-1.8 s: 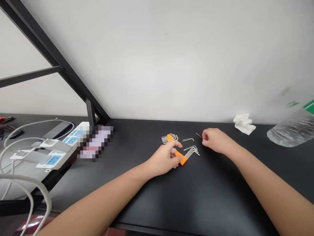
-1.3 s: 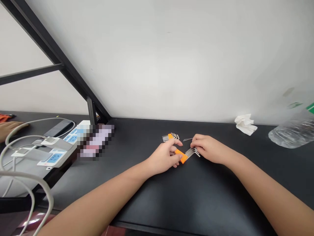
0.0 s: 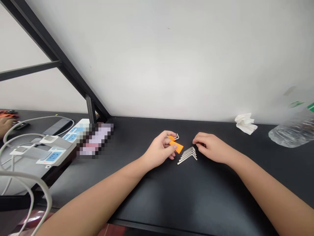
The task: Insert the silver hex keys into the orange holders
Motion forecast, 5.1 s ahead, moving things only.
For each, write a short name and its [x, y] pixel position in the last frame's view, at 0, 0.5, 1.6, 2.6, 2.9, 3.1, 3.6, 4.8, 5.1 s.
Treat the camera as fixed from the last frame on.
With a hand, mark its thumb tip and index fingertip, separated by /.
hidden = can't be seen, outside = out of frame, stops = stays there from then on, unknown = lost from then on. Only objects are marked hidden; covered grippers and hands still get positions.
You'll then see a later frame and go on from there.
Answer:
orange hex key holder: [178, 147] [174, 142] [177, 151] [179, 150] [180, 151] [177, 148] [178, 147] [178, 147] [178, 150]
large silver hex key: [187, 157] [188, 148] [187, 155] [185, 152] [185, 155] [183, 152] [182, 153] [183, 153] [184, 156]
silver hex key: hidden hidden hidden hidden hidden [198, 133] [198, 138] [189, 150] [189, 152]
left hand: [179, 146]/[176, 138] [177, 141]/[173, 137] [175, 150]/[178, 150] [182, 148]/[180, 147] [183, 148]/[181, 146] [181, 145]/[178, 144] [182, 149]/[179, 140] [180, 155]/[183, 139] [179, 158]/[183, 142]
right hand: [199, 145]/[193, 148] [197, 146]/[194, 146] [197, 156]/[194, 160] [187, 153]/[188, 156] [192, 144]/[194, 145] [206, 136]/[204, 137] [206, 139]/[205, 142] [199, 152]/[201, 156] [199, 154]/[203, 158]

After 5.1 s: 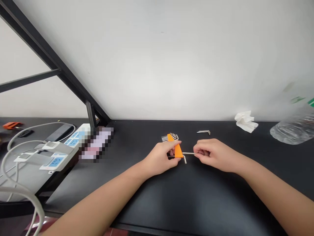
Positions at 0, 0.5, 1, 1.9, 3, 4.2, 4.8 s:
silver hex key: hidden [210, 142] [208, 141] [188, 156] [186, 153] hidden hidden
silver hex key: hidden hidden hidden hidden hidden [203, 136] [186, 155]
left hand: [179, 159]/[183, 143] [179, 162]/[185, 147] [178, 163]/[183, 148] [180, 162]/[185, 147] [180, 160]/[184, 146] [178, 161]/[183, 147] [179, 160]/[185, 151]
right hand: [199, 155]/[203, 159] [188, 157]/[194, 158] [210, 143]/[211, 145] [194, 155]/[196, 161] [188, 154]/[190, 157] [209, 135]/[208, 139] [194, 159]/[194, 160]

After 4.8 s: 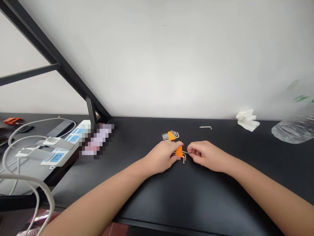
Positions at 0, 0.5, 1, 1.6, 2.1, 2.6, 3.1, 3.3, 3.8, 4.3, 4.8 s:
left hand: [179, 157]/[184, 148] [180, 158]/[186, 147] [184, 158]/[187, 151] [183, 154]/[184, 138] [182, 152]/[185, 138] [181, 151]/[185, 136] [184, 156]/[187, 139] [182, 152]/[186, 138] [181, 151]/[187, 140] [182, 153]/[188, 138] [180, 155]/[184, 141]
right hand: [194, 156]/[194, 157] [192, 149]/[193, 156] [192, 150]/[187, 152] [186, 150]/[184, 148] [185, 149]/[182, 144] [183, 152]/[181, 147] [187, 148]/[192, 157] [187, 146]/[195, 156] [185, 146]/[194, 161] [184, 144]/[189, 152] [210, 129]/[206, 127]

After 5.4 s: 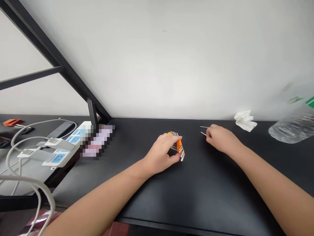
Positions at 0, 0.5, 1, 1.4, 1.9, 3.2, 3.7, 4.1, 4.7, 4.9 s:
thin silver hex key: [204, 134] [187, 148] [187, 150] [184, 145] [184, 146] hidden hidden hidden hidden hidden
thin silver hex key: [204, 127] [204, 127] [204, 127] [204, 127] [204, 127] [203, 133] [201, 136] [186, 147] stops
right hand: [209, 137]/[210, 140] [194, 154]/[196, 156] [193, 153]/[195, 155] [185, 140]/[194, 146] [183, 145]/[186, 144] [208, 133]/[209, 139] [206, 138]/[206, 142] [192, 152]/[193, 154] [191, 151]/[193, 154] [189, 149]/[192, 153]

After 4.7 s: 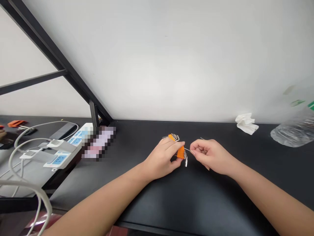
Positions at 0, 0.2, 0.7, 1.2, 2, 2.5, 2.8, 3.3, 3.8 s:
tiny silver hex key: [202, 138] [202, 138] hidden hidden [190, 149] [188, 150] [188, 150] [186, 151] hidden
left hand: [179, 155]/[188, 144] [179, 156]/[188, 145] [180, 156]/[184, 144] [179, 157]/[186, 146] [178, 158]/[185, 145] [180, 160]/[186, 148] [181, 158]/[188, 149] [182, 161]/[189, 151] [182, 156]/[188, 146]
right hand: [193, 154]/[194, 158] [191, 152]/[194, 156] [188, 146]/[190, 148] [193, 140]/[199, 146] [198, 156]/[199, 155] [195, 156]/[198, 159] [188, 149]/[193, 152] [185, 148]/[190, 150] [183, 150]/[184, 157]

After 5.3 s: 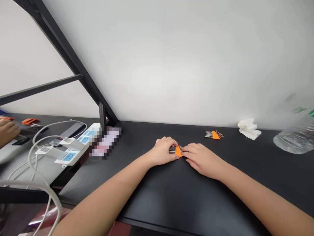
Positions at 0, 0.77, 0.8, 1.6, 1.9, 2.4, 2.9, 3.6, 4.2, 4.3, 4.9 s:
orange hex key holder: [178, 151] [181, 157] [181, 157] [179, 157] [180, 157] [183, 160] [178, 157] [179, 154] [177, 157] stops
bunch of silver hex keys: [175, 151] [178, 156] [178, 156] [186, 159] [188, 159] [191, 161] [197, 158] [207, 159] [204, 153] stops
large silver hex key: hidden hidden hidden hidden hidden hidden hidden [209, 164] [212, 164] [207, 165] [188, 165]
left hand: [180, 158]/[179, 149] [185, 166]/[182, 154] [185, 166]/[182, 154] [181, 164]/[180, 154] [181, 165]/[180, 154] [187, 170]/[188, 157] [183, 163]/[187, 156] [180, 163]/[181, 149] [177, 165]/[179, 154] [177, 165]/[179, 154] [178, 167]/[177, 156]
right hand: [189, 159]/[182, 158] [187, 163]/[184, 161] [187, 163]/[184, 162] [192, 165]/[191, 165] [196, 166]/[196, 169] [200, 168]/[198, 172] [208, 168]/[205, 171] [220, 166]/[215, 166] [222, 168]/[217, 169] [218, 171]/[213, 171] [199, 168]/[197, 172]

